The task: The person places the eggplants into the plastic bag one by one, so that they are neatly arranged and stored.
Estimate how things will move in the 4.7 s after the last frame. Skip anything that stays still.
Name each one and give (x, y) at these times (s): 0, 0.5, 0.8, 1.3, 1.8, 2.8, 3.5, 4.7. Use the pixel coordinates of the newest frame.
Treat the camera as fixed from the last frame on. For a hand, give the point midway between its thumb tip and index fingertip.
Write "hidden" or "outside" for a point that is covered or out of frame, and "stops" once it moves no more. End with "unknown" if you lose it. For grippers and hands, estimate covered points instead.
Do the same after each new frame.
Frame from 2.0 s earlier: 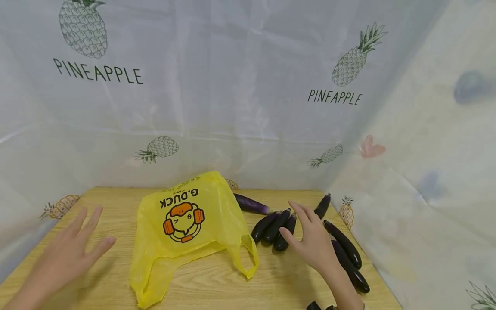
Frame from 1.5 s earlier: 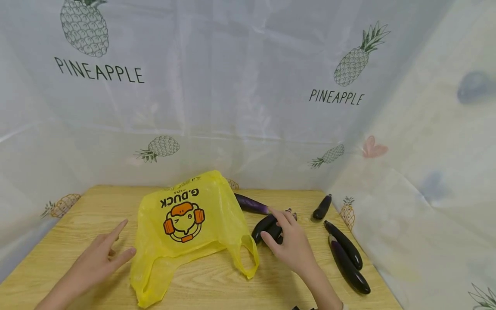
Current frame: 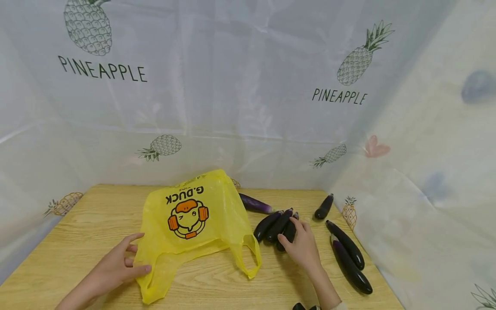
yellow plastic bag with duck print: (195, 224) (193, 225) (193, 225) (193, 224) (195, 221) (194, 213) (200, 214) (203, 215)
dark purple eggplant: (288, 233) (289, 233) (291, 232) (293, 231) (295, 231) (295, 231) (295, 217) (213, 252)
left hand: (144, 252) (141, 256) (145, 260) (142, 257) (146, 241) (142, 204) (154, 212) (159, 206)
right hand: (287, 230) (290, 232) (293, 233) (294, 233) (297, 235) (299, 236) (299, 222) (216, 258)

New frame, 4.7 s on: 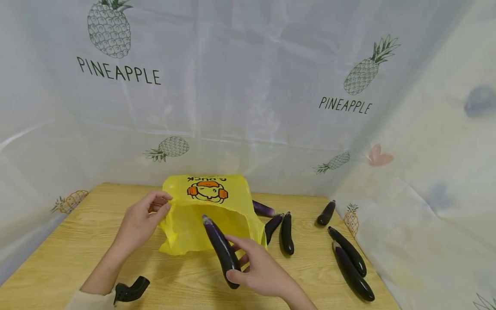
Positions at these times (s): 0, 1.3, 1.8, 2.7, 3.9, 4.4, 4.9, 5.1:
dark purple eggplant: (222, 251) (188, 221) (184, 228) (177, 227) stops
left hand: (169, 205) (175, 206) (171, 207) (166, 212) stops
right hand: (224, 258) (183, 223) (180, 233) (175, 236) (180, 240) (235, 233) (292, 226) (293, 232)

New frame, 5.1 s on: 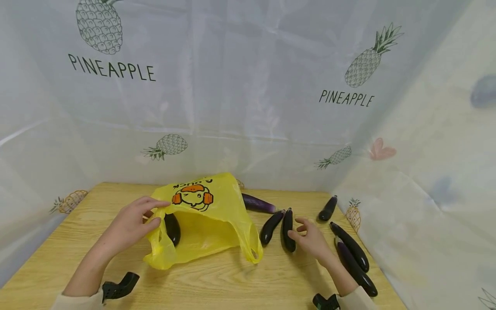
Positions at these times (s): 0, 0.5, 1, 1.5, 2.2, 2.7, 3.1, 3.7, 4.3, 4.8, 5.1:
dark purple eggplant: (288, 231) (286, 229) (285, 224) (285, 224) (267, 214) (227, 230) (206, 236) (199, 224) (188, 220) stops
right hand: (294, 229) (290, 234) (289, 231) (292, 232) (275, 224) (234, 241) (212, 246) (203, 234) (191, 231) stops

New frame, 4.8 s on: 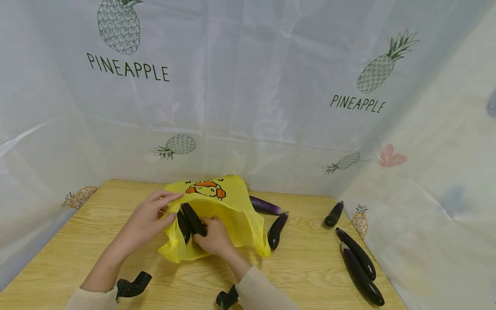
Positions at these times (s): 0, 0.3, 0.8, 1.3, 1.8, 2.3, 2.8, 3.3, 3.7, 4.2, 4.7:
right hand: (195, 231) (196, 232) (195, 231) (190, 230) (187, 229) (186, 229) (189, 236) (206, 246) (263, 221) (281, 222) (279, 229)

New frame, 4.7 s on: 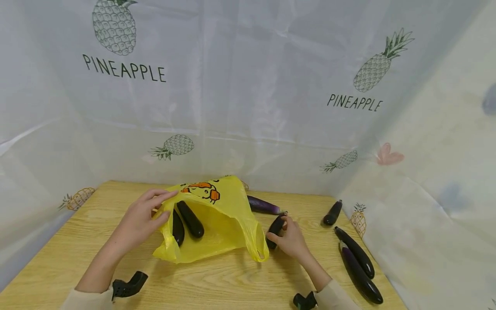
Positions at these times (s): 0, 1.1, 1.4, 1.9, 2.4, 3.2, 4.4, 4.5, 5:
dark purple eggplant: (275, 231) (288, 232) (292, 234) (296, 223) (272, 221) (219, 240) (205, 223) stops
right hand: (277, 229) (290, 233) (296, 236) (300, 228) (277, 224) (225, 242) (209, 226) (209, 227) (208, 233)

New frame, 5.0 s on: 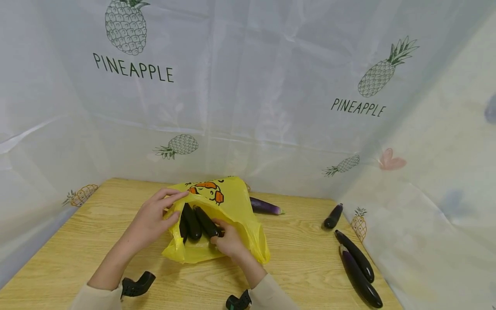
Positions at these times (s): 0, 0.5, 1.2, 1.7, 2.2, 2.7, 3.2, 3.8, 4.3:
long dark purple eggplant: (360, 278) (360, 278) (360, 278) (360, 278) (360, 278) (360, 278) (360, 277) (356, 276) (347, 274)
right hand: (210, 233) (208, 230) (207, 229) (207, 234) (235, 234) (321, 235) (361, 271) (360, 282) (353, 280)

